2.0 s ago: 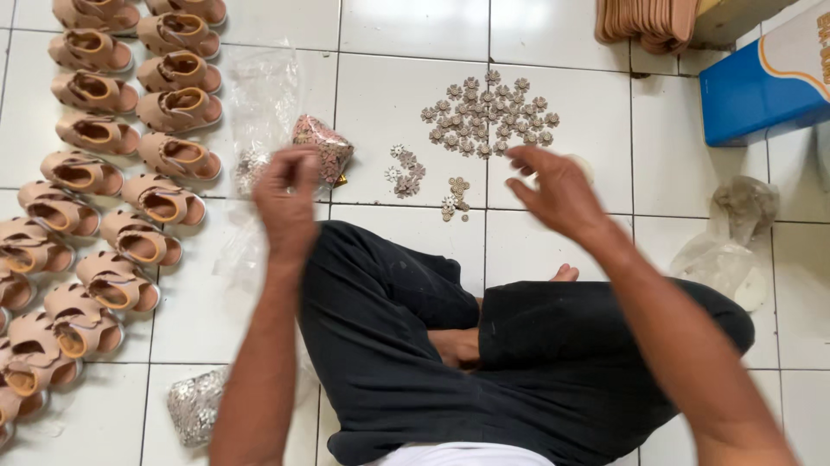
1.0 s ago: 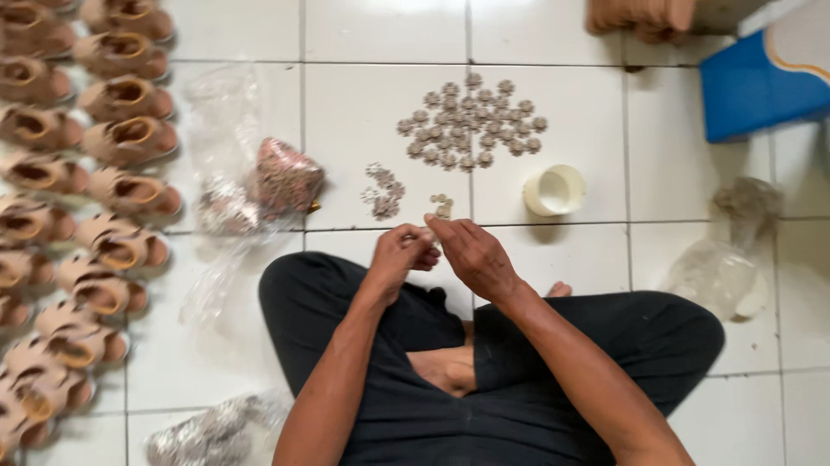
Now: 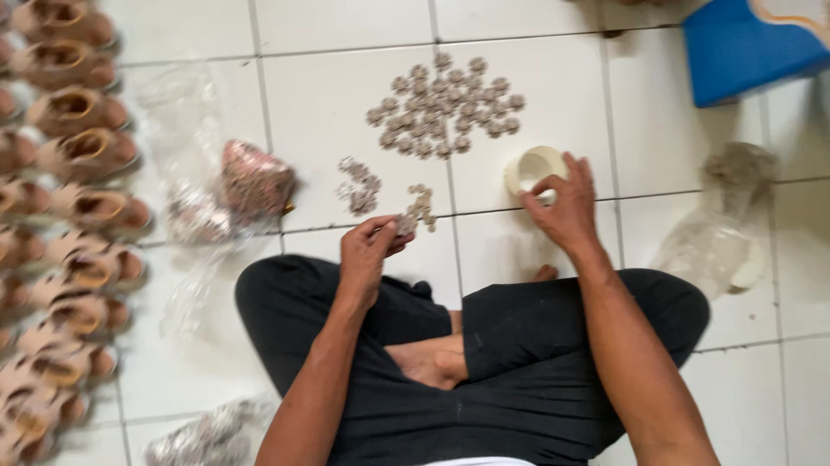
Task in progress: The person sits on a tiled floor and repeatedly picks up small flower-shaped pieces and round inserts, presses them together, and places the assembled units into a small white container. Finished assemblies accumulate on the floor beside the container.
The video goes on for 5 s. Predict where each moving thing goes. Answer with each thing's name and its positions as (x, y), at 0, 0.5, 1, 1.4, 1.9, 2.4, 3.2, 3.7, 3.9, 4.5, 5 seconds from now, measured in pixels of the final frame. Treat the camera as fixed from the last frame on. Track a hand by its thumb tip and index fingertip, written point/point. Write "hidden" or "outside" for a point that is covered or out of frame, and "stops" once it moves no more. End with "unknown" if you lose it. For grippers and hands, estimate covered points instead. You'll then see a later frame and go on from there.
taupe flower cutout: (405, 224) (432, 244) (437, 248) (437, 251) (409, 248) (393, 246) (420, 258) (432, 266) (429, 266) (439, 244) (435, 244)
small round beige insert: hidden hidden hidden hidden hidden (438, 225) (453, 257) (433, 263) (429, 263) hidden hidden
left hand: (393, 223)/(401, 218) (422, 249)/(429, 235) (429, 257)/(435, 239) (428, 257)/(434, 243) (399, 252)/(409, 244) (381, 251)/(392, 244) (410, 262)/(419, 250) (420, 268)/(430, 254) (422, 269)/(432, 257) (416, 268)/(431, 258) (410, 247)/(412, 234)
right hand: (519, 192)/(531, 188) (445, 264)/(436, 249) (449, 264)/(439, 247) (458, 265)/(448, 249) (463, 217)/(471, 186) (442, 216)/(442, 194) (457, 262)/(469, 230) (443, 271)/(455, 244) (432, 275)/(439, 249) (466, 254)/(477, 222) (472, 226)/(477, 202)

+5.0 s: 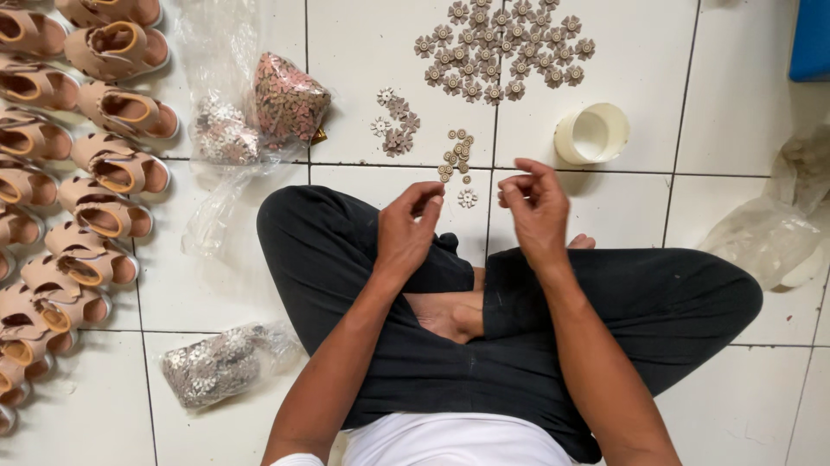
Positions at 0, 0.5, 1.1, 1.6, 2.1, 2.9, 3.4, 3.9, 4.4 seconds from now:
taupe flower cutout: (467, 198) (467, 194) (467, 189) (481, 212) (487, 218) (479, 223) (476, 224) stops
left hand: (440, 198)/(443, 185) (458, 203)/(460, 206) (458, 195)/(458, 192) (467, 216)/(472, 216) (476, 226)/(479, 223) (471, 233)/(477, 227) (475, 234)/(475, 231) (466, 233)/(468, 235) (466, 235)/(468, 238)
right hand: (508, 184)/(518, 160) (506, 184)/(519, 163) (511, 189)/(523, 166) (490, 219)/(499, 178) (488, 225)/(503, 180) (493, 220)/(507, 180) (489, 226)/(506, 183) (490, 224)/(498, 184) (484, 230)/(492, 184)

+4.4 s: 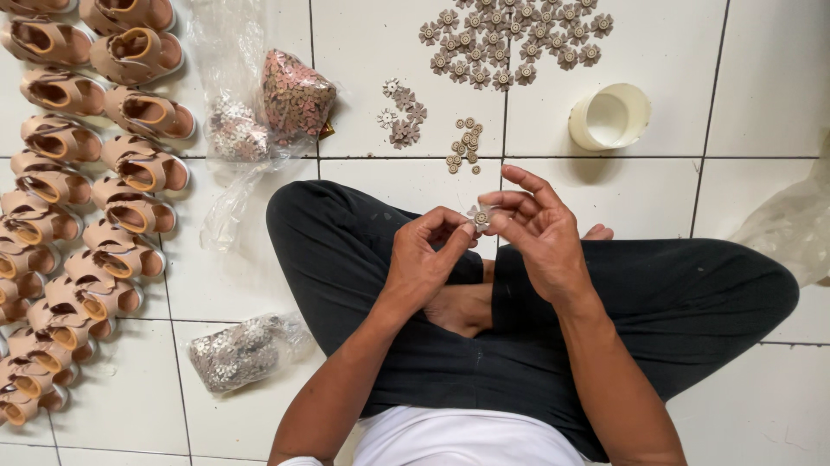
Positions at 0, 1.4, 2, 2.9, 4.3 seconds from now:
taupe flower cutout: (388, 118) (388, 118) (388, 118) hidden (444, 167)
left hand: (474, 228)/(476, 230) (464, 180)/(470, 172) (438, 166)/(443, 154) (389, 115)/(386, 108) (437, 165)/(445, 157)
right hand: (493, 221)/(502, 174) (533, 53)/(548, 21) (550, 108)/(556, 86) (560, 145)/(604, 98) (565, 155)/(572, 144)

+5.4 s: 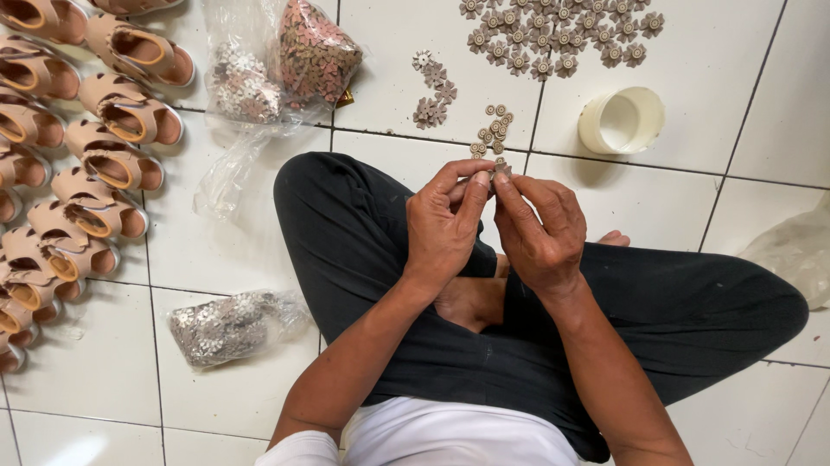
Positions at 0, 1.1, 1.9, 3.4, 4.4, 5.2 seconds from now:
taupe flower cutout: (499, 170) (466, 165) (481, 183) (499, 198) (501, 203) (501, 206)
small round beige insert: hidden hidden (516, 191) (501, 196) (498, 201) (501, 205)
left hand: (485, 176)/(489, 165) (450, 162)/(461, 159) (469, 176)/(478, 170) (486, 189)/(497, 184) (486, 193)/(502, 192) (490, 202)/(494, 195)
right hand: (503, 191)/(500, 173) (501, 164)/(507, 136) (522, 194)/(548, 163) (516, 192)/(540, 157) (526, 191)/(539, 163) (524, 192)/(534, 161)

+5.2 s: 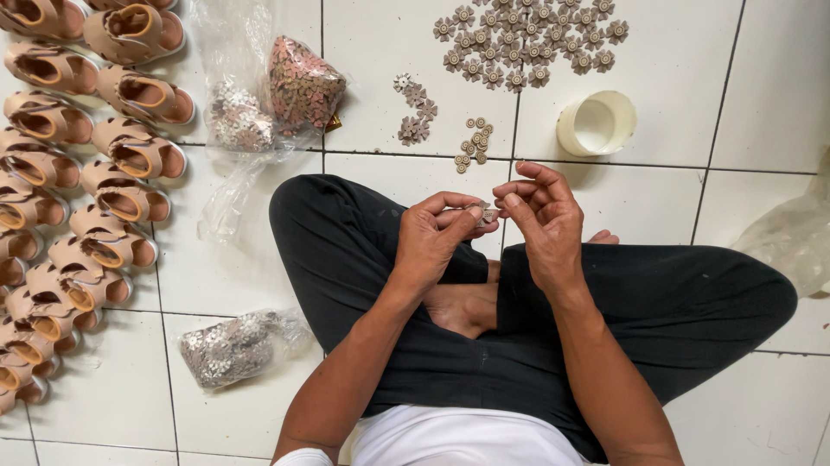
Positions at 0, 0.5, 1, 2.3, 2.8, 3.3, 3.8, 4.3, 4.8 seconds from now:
taupe flower cutout: (427, 110) (427, 110) (427, 110) (427, 110) (427, 110) (427, 110) (426, 111) (464, 180) (445, 174)
left hand: (478, 210)/(482, 203) (472, 205)/(481, 199) (444, 195)/(478, 200) (455, 185)/(453, 200) (391, 135)/(397, 163) (387, 129)/(396, 150) (413, 140)/(409, 142) (459, 177)/(463, 167) (438, 172)/(443, 165)
right hand: (509, 198)/(517, 168) (499, 203)/(508, 172) (500, 199)/(510, 168) (543, 76)/(555, 36) (581, 135)/(634, 96) (436, 146)/(442, 103) (436, 134)/(434, 96) (483, 172)/(489, 126) (542, 147)/(572, 120)

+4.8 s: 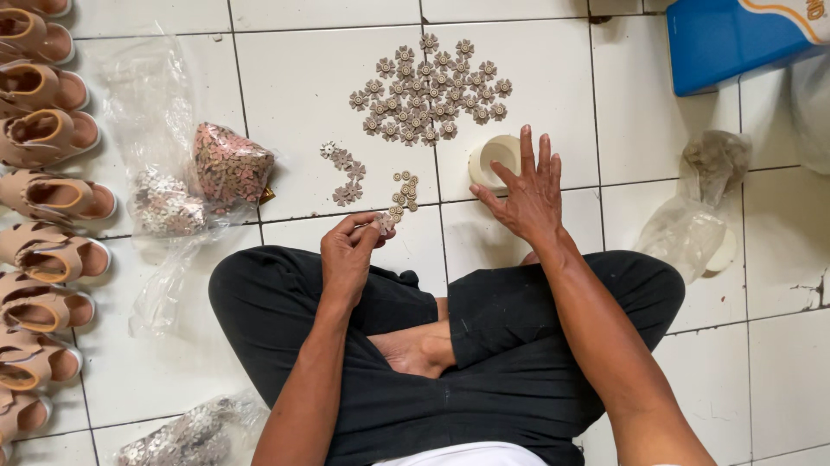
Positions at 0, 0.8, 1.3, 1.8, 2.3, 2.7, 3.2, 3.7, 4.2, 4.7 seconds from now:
taupe flower cutout: (384, 225) (393, 220) (395, 217) (396, 216) (395, 218) (380, 213) (372, 210) (382, 212) stops
small round beige insert: hidden hidden hidden hidden hidden hidden (421, 197) (402, 212) (392, 211) (389, 211)
left hand: (378, 224)/(382, 216) (387, 225)/(388, 215) (393, 222)/(396, 214) (393, 222)/(396, 213) (390, 220)/(395, 212) (377, 218)/(379, 208) (367, 214)/(369, 202) (378, 215)/(378, 204) (384, 215)/(387, 205) (386, 216)/(392, 209)
right hand: (467, 187)/(488, 160) (454, 216)/(456, 203) (407, 230)/(400, 217) (409, 231)/(398, 216) (426, 224)/(435, 203) (433, 201)/(439, 174) (417, 199)/(416, 173) (407, 212)/(421, 184) (402, 213)/(410, 182) (393, 220)/(395, 190)

